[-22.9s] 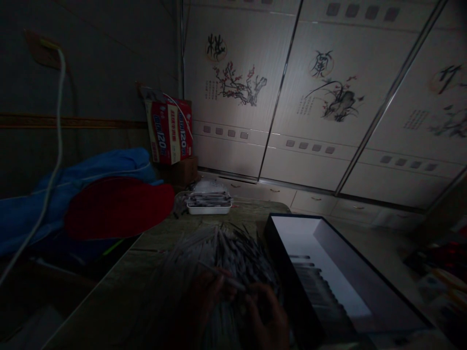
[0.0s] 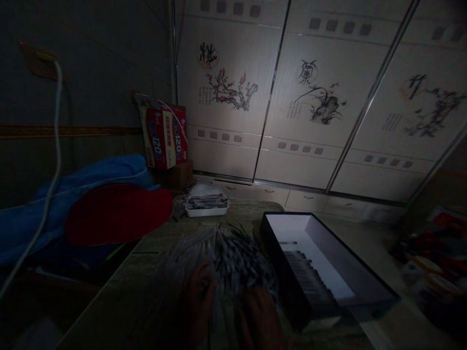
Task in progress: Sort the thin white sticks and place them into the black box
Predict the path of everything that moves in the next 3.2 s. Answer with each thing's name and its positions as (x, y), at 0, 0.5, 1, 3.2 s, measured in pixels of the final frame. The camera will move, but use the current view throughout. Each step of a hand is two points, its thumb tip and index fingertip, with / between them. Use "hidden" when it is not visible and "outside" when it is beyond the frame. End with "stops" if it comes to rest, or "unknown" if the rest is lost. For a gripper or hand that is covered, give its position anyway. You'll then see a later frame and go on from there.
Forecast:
left hand: (215, 276)/(207, 264) (205, 248)/(206, 254) (206, 258)/(202, 257) (206, 260)/(206, 258)
right hand: (244, 312)/(238, 302) (235, 291)/(230, 286) (236, 282)/(230, 276) (255, 272)/(249, 271)

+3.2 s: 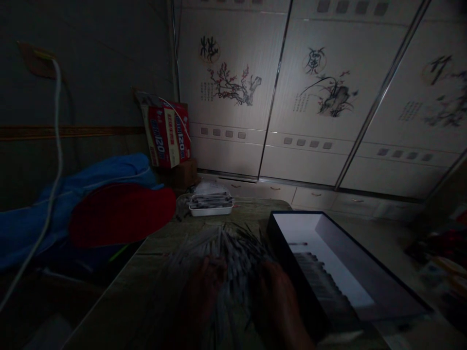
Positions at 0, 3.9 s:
left hand: (211, 263)/(210, 261) (232, 274)/(230, 272)
right hand: (264, 277)/(257, 275) (248, 290)/(242, 286)

